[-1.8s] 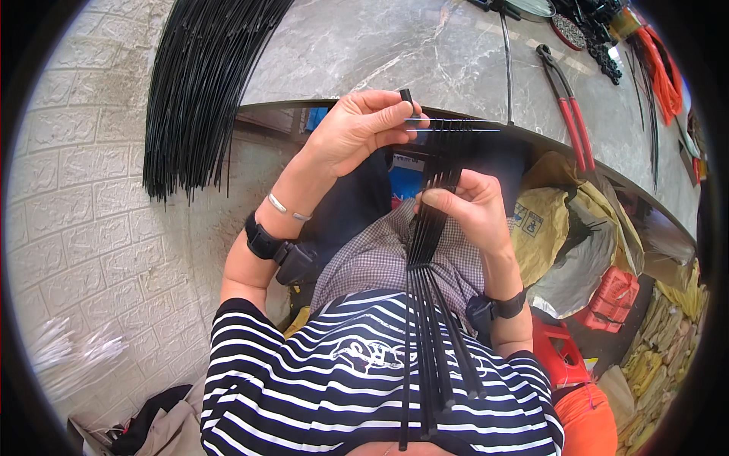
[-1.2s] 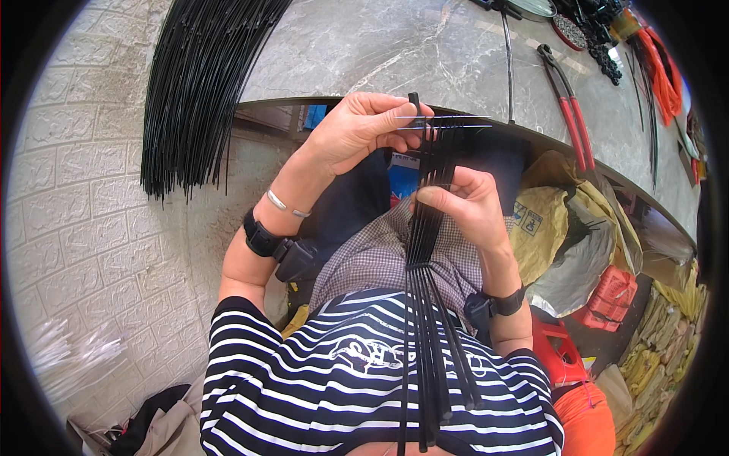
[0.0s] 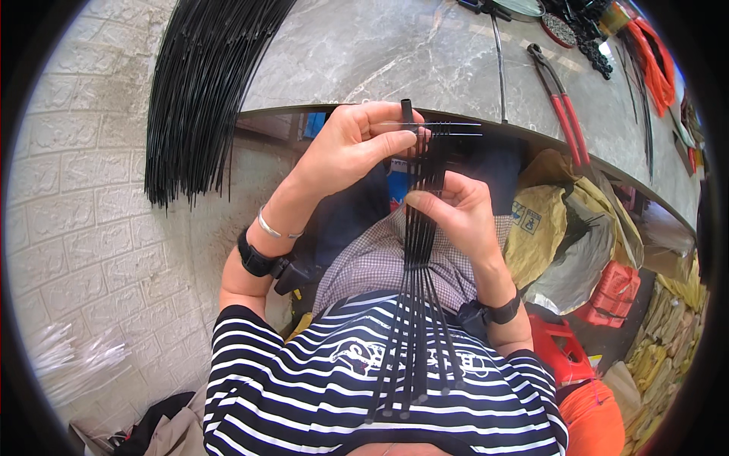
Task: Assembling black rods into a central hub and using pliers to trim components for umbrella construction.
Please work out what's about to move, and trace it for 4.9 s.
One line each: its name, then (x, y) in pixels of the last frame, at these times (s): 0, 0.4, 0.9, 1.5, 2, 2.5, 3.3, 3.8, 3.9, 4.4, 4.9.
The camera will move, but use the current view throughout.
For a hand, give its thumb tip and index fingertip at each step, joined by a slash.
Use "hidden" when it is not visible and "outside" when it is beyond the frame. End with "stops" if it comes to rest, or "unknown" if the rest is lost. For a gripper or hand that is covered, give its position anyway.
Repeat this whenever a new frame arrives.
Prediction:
bundle of black umbrella ribs wired to a small hub: (418, 245) (416, 249) (416, 255) (416, 256) (415, 257) (414, 258) (434, 205) (471, 172) (481, 190) (473, 168) (438, 158)
left hand: (410, 138)/(423, 122) (406, 143)/(418, 127) (403, 144)/(416, 131) (401, 141)/(409, 117) (405, 144)/(411, 120) (396, 147)/(411, 124) (428, 142)/(443, 121) (471, 159)/(484, 142) (474, 182)/(488, 164) (458, 133)/(467, 91) (441, 109)/(456, 92)
right hand: (412, 196)/(411, 190) (408, 205)/(407, 197) (406, 207)/(405, 201) (408, 194)/(407, 183) (419, 181)/(415, 176) (417, 183)/(413, 184) (441, 180)/(429, 169) (470, 193)/(456, 168) (468, 212)/(454, 184) (480, 168)/(468, 142) (449, 161)/(441, 138)

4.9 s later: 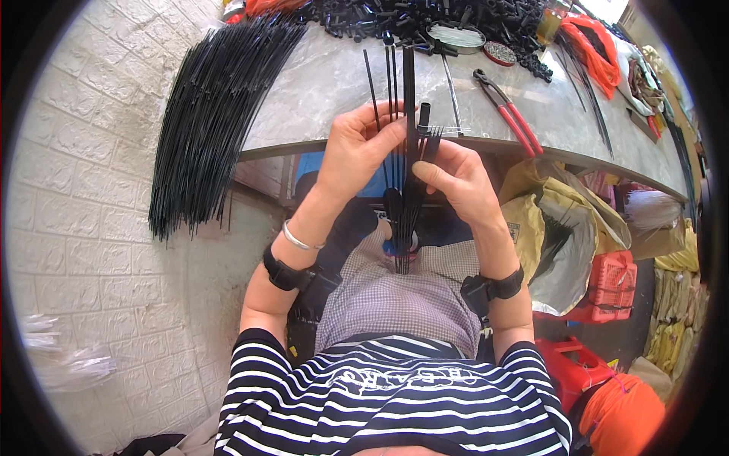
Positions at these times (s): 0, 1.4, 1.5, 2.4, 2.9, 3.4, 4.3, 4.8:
bundle of black umbrella ribs wired to a small hub: (407, 165) (390, 175) (388, 177) (381, 172) (376, 178) (382, 160) (375, 141) (304, 79)
left hand: (402, 124)/(413, 111) (402, 160)/(408, 140) (402, 163)/(408, 143) (390, 151)/(396, 123) (380, 156)/(387, 123) (383, 137)/(395, 111) (360, 103)/(393, 87) (269, 35)/(323, 30)
right hand: (416, 167)/(407, 151) (408, 171)/(404, 163) (407, 171)/(402, 167) (401, 164)/(400, 157) (400, 171)/(402, 166) (395, 167)/(402, 155) (388, 158)/(368, 194) (435, 139)/(425, 134)

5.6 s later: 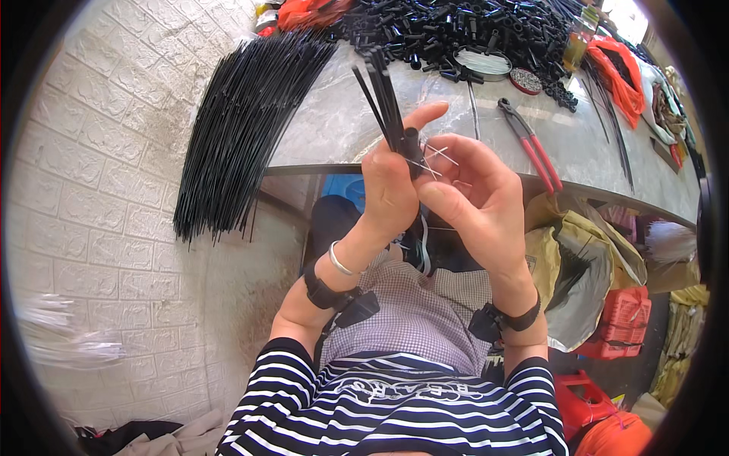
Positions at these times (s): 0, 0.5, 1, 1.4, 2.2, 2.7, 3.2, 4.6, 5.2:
bundle of black umbrella ribs wired to a small hub: (404, 157) (402, 146) (387, 137) (393, 146) (394, 156) (407, 165) (411, 166) (415, 176) (410, 172)
red-handled pliers: (530, 141) (530, 141) (511, 167) (462, 219) (466, 226) (466, 240) (469, 244) (465, 240) (470, 246)
left hand: (378, 156)/(431, 112) (388, 147)/(431, 127) (373, 128)/(419, 134) (374, 140)/(431, 133) (372, 152)/(436, 146) (392, 168)/(446, 158) (389, 174)/(449, 161) (395, 173)/(445, 188) (389, 163)/(447, 182)
right hand: (423, 190)/(428, 147) (455, 170)/(461, 152) (515, 184)/(509, 182) (488, 240)/(462, 235) (493, 242)/(466, 250) (476, 268)/(480, 257) (481, 277)/(478, 269) (473, 267)/(471, 228) (481, 273)/(467, 265)

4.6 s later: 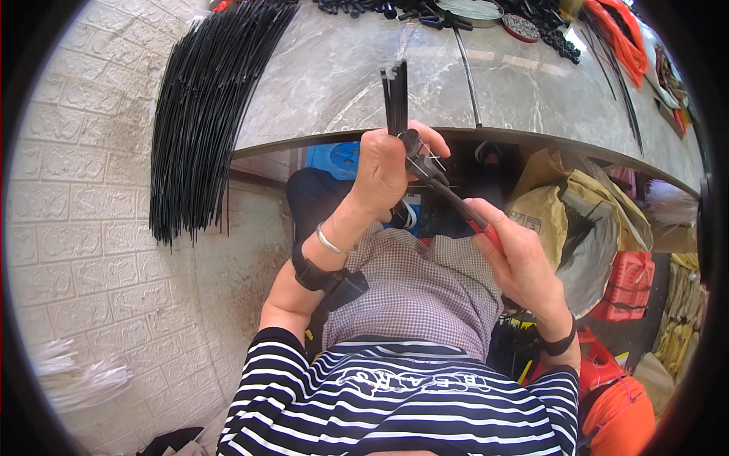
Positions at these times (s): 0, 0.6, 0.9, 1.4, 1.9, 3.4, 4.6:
bundle of black umbrella ribs wired to a small hub: (402, 142) (396, 138) (405, 146) (376, 126) (429, 153) (425, 129) (420, 140)
red-handled pliers: (467, 213) (474, 222) (475, 225) (493, 141) (517, 103) stops
left hand: (376, 145)/(439, 153) (368, 132)/(441, 145) (389, 146)/(439, 155) (335, 96)/(421, 96) (333, 183)/(490, 153) (425, 147)/(411, 127) (416, 149)/(409, 129)
right hand: (478, 243)/(474, 199) (488, 254)/(471, 242) (492, 255)/(479, 255) (506, 169)/(511, 144) (409, 249)/(397, 218) (431, 112)/(395, 89) outside

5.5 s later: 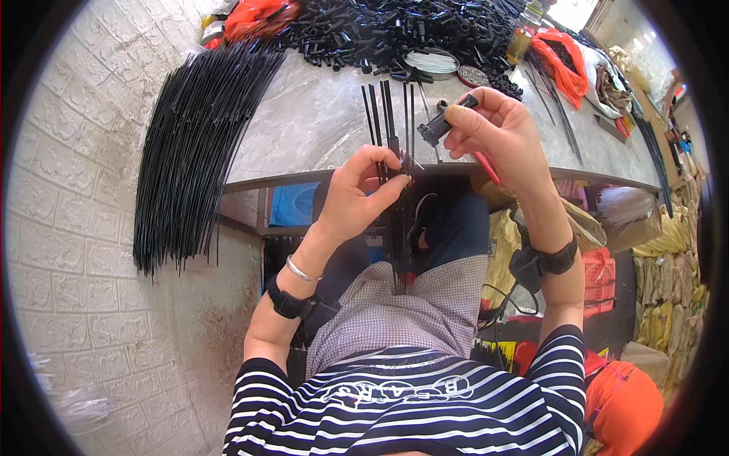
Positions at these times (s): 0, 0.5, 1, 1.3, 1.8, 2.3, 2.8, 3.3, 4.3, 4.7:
long black plastic runner hub: (447, 120) (426, 111) (415, 120) (408, 125) (406, 123) (408, 124) (402, 122) (403, 124) (398, 120) (393, 122)
left hand: (402, 181)/(395, 165) (412, 176)/(386, 122) (415, 173)/(397, 133) (411, 171)/(398, 143) (401, 165)/(396, 133) (404, 162)/(403, 132) (399, 166)/(399, 131) (392, 160)/(396, 133) (394, 152)/(397, 130) (393, 155)/(390, 134)
right hand: (452, 110)/(454, 117) (406, 121)/(429, 107) (403, 122)/(432, 110) (394, 127)/(426, 119) (411, 186)/(408, 172) (412, 188)/(410, 181) (407, 185)/(409, 176) (406, 187)/(409, 180) (412, 162)/(413, 153) (405, 165)/(404, 155)

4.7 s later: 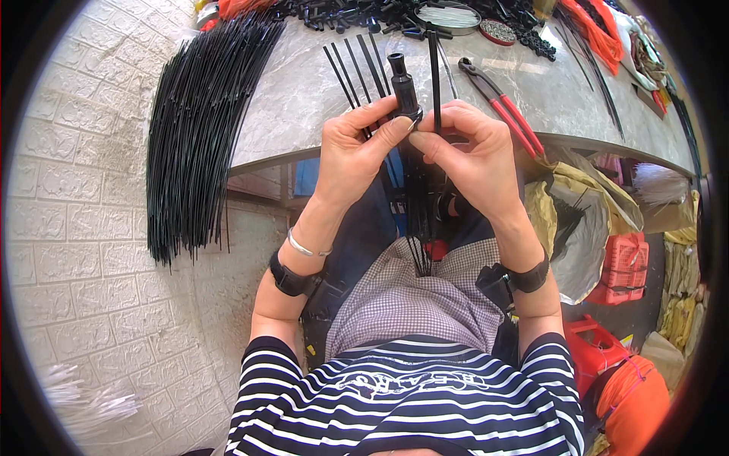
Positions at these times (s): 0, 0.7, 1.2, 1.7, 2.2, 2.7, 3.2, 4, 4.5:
bundle of black umbrella ribs wired to a small hub: (411, 163) (408, 168) (397, 176) (404, 184) (431, 192) (445, 174) (431, 170) (389, 181) (388, 182)
long black plastic runner hub: (402, 85) (397, 89) (376, 104) (390, 121) (426, 147) (421, 99) (404, 93) (384, 102) (376, 102)
left hand: (406, 125)/(402, 100) (394, 131)/(396, 103) (381, 144)/(391, 115) (396, 176)/(402, 134) (425, 218)/(439, 170) (420, 148)/(407, 101) (410, 135)/(415, 106) (389, 147)/(395, 112) (364, 140)/(391, 111)
right hand: (421, 138)/(419, 125) (406, 133)/(412, 116) (405, 151)/(404, 137) (406, 164)/(390, 116) (448, 204)/(403, 190) (428, 160)/(431, 154) (408, 180)/(425, 159) (418, 161)/(419, 143) (405, 154)/(420, 145)

